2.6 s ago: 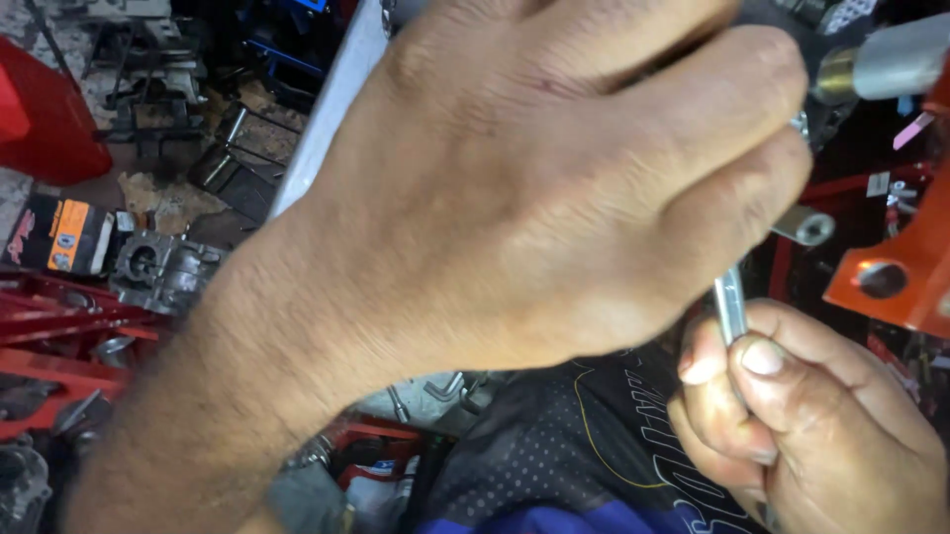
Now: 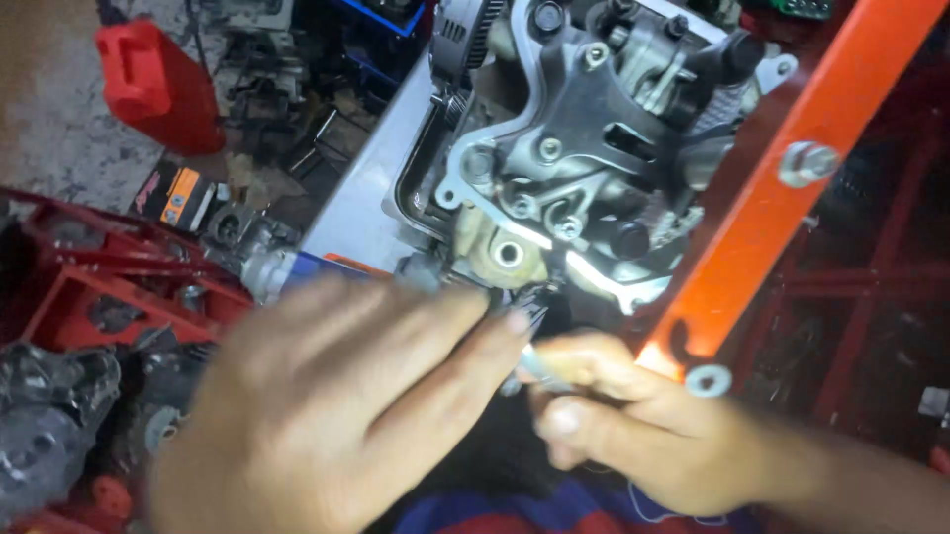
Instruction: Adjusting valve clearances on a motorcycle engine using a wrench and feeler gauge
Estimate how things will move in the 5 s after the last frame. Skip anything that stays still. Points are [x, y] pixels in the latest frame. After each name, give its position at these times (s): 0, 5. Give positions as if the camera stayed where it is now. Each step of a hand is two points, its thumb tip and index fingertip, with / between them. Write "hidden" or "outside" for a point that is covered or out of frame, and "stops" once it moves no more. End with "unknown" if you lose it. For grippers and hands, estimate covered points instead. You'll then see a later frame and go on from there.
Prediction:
left hand: [497, 364]/[510, 325] [577, 293]/[536, 289]

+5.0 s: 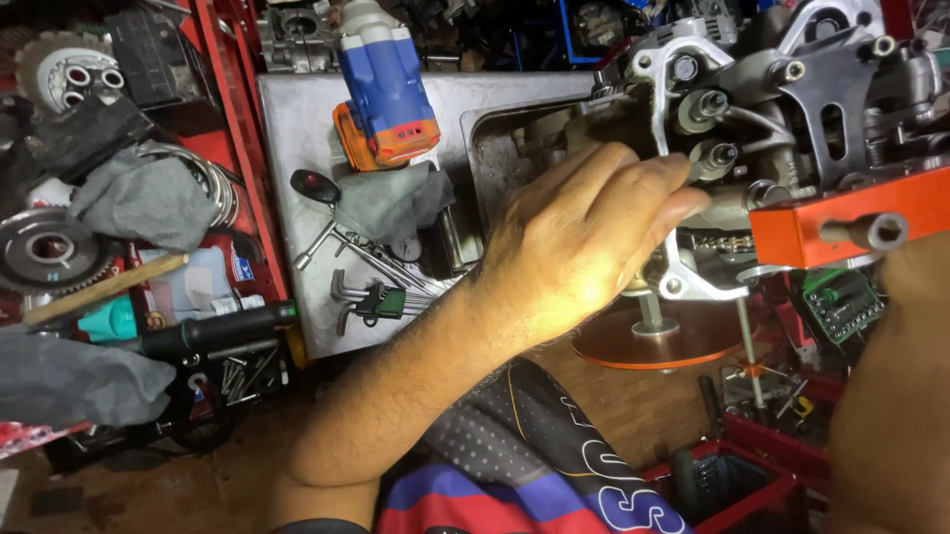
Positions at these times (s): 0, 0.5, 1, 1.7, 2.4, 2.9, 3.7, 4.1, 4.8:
silver offset ring wrench: hidden hidden hidden [577, 385] [730, 329] [721, 325] [662, 311] [669, 327] [665, 311]
feeler gauge with thin blades: [692, 178] [681, 171] [691, 167] [632, 173] hidden hidden hidden hidden hidden
small metal valve adjuster socket key: hidden hidden hidden [575, 342] [842, 155] [832, 157] [764, 191] [745, 178] [785, 162]
left hand: [703, 204]/[674, 172] [694, 208]/[668, 160] [649, 248]/[659, 223] [591, 297]/[627, 263] [733, 132]/[744, 110] [739, 170]/[732, 125] [705, 195]/[767, 124] [726, 135]/[770, 129] [786, 129]/[797, 116]

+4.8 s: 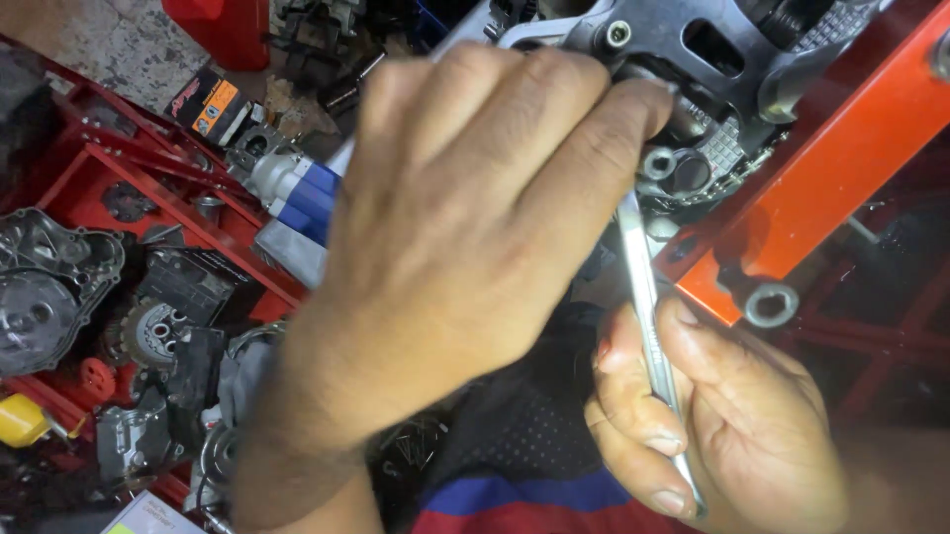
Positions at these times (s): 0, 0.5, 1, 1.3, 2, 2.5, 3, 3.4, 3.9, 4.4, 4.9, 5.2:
silver offset ring wrench: [650, 334] [655, 321] [671, 315] [672, 312] [697, 311] [704, 316] [725, 307] [686, 283] [667, 273] [634, 389] [813, 357] [794, 344]
feeler gauge with thin blades: [562, 214] [562, 214] [562, 214] [562, 214] [562, 214] [562, 214] [562, 214] [562, 214] [562, 214] [562, 214] [572, 194] [579, 180]
small metal valve adjuster socket key: [658, 163] [637, 168] [620, 177] [610, 163] [634, 164] [631, 159] [623, 150] [653, 123] [656, 138] [611, 379] hidden hidden
left hand: [631, 144]/[644, 99] [643, 153]/[644, 123] [638, 152]/[605, 128] [621, 130]/[599, 116] [645, 135]/[615, 112] [632, 134]/[615, 110] [624, 117]/[614, 105] [653, 87]/[634, 86] [662, 95]/[644, 91] [618, 363]/[622, 333] [605, 202]/[572, 160] [566, 208]/[566, 182]
right hand: [684, 317]/[605, 367] [680, 309]/[632, 368] [695, 281]/[700, 410] [702, 267]/[707, 411] [710, 275]/[754, 421] [719, 267]/[765, 412] [717, 303]/[783, 404] [713, 250]/[662, 344] [693, 274]/[657, 354] [659, 457]/[585, 370] [918, 431]/[935, 424] [889, 419]/[906, 401]

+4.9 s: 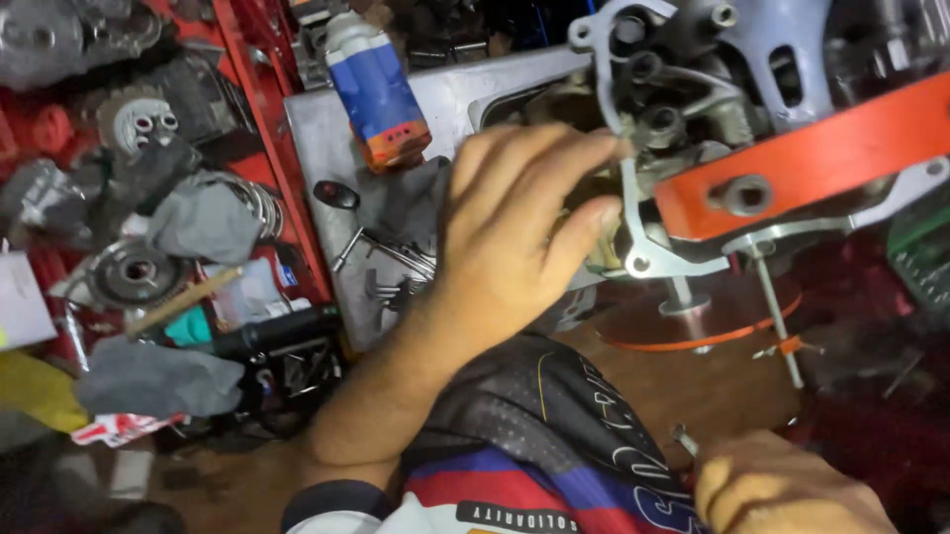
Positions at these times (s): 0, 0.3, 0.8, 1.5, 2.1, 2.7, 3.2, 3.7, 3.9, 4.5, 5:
silver offset ring wrench: [687, 442] [678, 428] [646, 410] [652, 395] [629, 395] [615, 397] [602, 386] [601, 380] [596, 377] [573, 382] [566, 378]
feeler gauge with thin blades: [583, 159] [579, 160] [584, 158] [577, 109] [581, 98] [598, 107] [589, 109] [579, 144] [606, 145] [612, 155] [610, 157]
left hand: [602, 195]/[596, 142] [568, 177]/[584, 144] [596, 181]/[577, 154] [589, 134]/[568, 107] [607, 111]/[578, 93] [618, 114]/[596, 96] [602, 122]/[587, 112] [589, 158]/[573, 147] [620, 167]/[600, 150] [625, 167]/[608, 153] [620, 169]/[595, 158]
right hand: outside [718, 522]/[738, 522] [675, 504]/[696, 509] [687, 479]/[708, 496] [663, 481]/[679, 501] [636, 475]/[663, 504] [623, 468]/[641, 494] [617, 462]/[630, 491] [620, 458]/[629, 490] [580, 469]/[594, 489] [553, 465]/[567, 482]

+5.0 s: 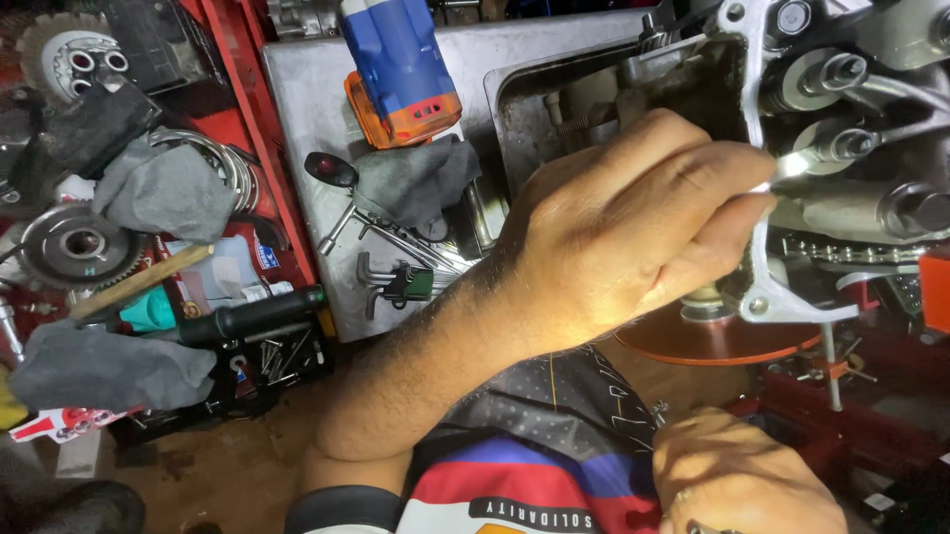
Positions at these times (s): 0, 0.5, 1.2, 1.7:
silver offset ring wrench: [661, 414] [658, 427] [700, 365] [732, 318]
feeler gauge with thin blades: [781, 169] [805, 165] [748, 192] hidden
small metal valve adjuster socket key: [704, 528] outside [681, 367] [796, 211]
left hand: [766, 179]/[759, 167] [781, 184]/[782, 163] [701, 362]/[742, 314] [802, 165]/[876, 123]
right hand: [668, 526]/[658, 530] outside [682, 412]/[644, 328] [735, 413]/[725, 312]

